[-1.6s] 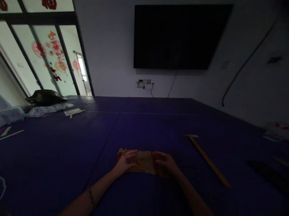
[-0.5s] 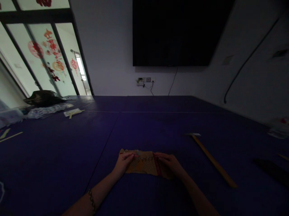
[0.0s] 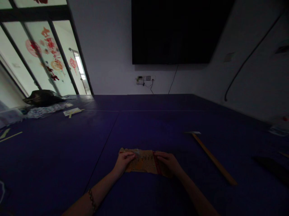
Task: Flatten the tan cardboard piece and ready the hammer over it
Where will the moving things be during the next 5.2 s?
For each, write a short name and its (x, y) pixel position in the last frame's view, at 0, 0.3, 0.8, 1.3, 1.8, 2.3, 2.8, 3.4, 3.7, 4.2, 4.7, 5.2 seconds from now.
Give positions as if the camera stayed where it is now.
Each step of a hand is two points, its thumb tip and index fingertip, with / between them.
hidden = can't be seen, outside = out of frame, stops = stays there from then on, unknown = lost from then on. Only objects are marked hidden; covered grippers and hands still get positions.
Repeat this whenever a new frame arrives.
left hand: (135, 155)/(136, 157) (138, 157)/(140, 158) (140, 159)/(142, 159) (140, 156)/(142, 158) (141, 153)/(144, 153) (142, 158)/(146, 158) (144, 158)/(147, 157) (145, 157)/(148, 157) (147, 159)/(150, 161) (140, 150)/(142, 151) (115, 158)/(116, 160) unknown
right hand: (157, 157)/(154, 156) (156, 155)/(153, 156) (155, 149)/(151, 150) (152, 154)/(150, 157) (151, 158)/(149, 156) (152, 155)/(151, 157) (149, 159)/(147, 158) (153, 153)/(151, 155) (152, 154)/(150, 156) (153, 153)/(150, 153) (115, 160)/(113, 159) (96, 169)/(95, 166)

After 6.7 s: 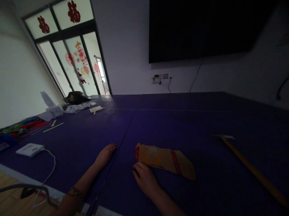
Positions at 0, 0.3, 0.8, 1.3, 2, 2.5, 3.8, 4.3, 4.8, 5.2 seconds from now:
tan cardboard piece with red stripes: (163, 160) (163, 160) (163, 160) (163, 160) (166, 174) (155, 164) hidden (106, 135) stops
wooden-handled hammer: (248, 165) (248, 165) (248, 165) (248, 165) (248, 165) (248, 165) (248, 165) (246, 160) (241, 158) (189, 150)
left hand: (113, 150)/(118, 147) (112, 151)/(116, 150) (112, 151)/(115, 150) (113, 150)/(114, 148) (149, 178)/(153, 178) (152, 170)/(150, 162) unknown
right hand: (135, 171)/(131, 171) (135, 171)/(131, 170) (135, 172)/(131, 171) (138, 166)/(133, 165) (161, 169)/(159, 158) (156, 155)/(156, 151) (150, 158)/(151, 161) (226, 153)/(233, 154) (228, 148)/(235, 155) (186, 142)/(185, 147)

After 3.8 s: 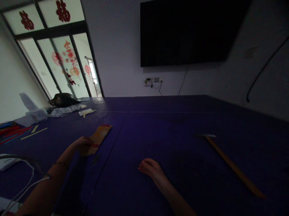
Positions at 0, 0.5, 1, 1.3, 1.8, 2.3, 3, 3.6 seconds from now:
wooden-handled hammer: (228, 161) (225, 156) (222, 155) (177, 150) (137, 142) (109, 139) stops
right hand: (142, 161)/(142, 164) (210, 150)/(215, 151) (211, 146)/(217, 152) (176, 143)/(175, 147) (152, 150)/(152, 150) (158, 155)/(157, 154) stops

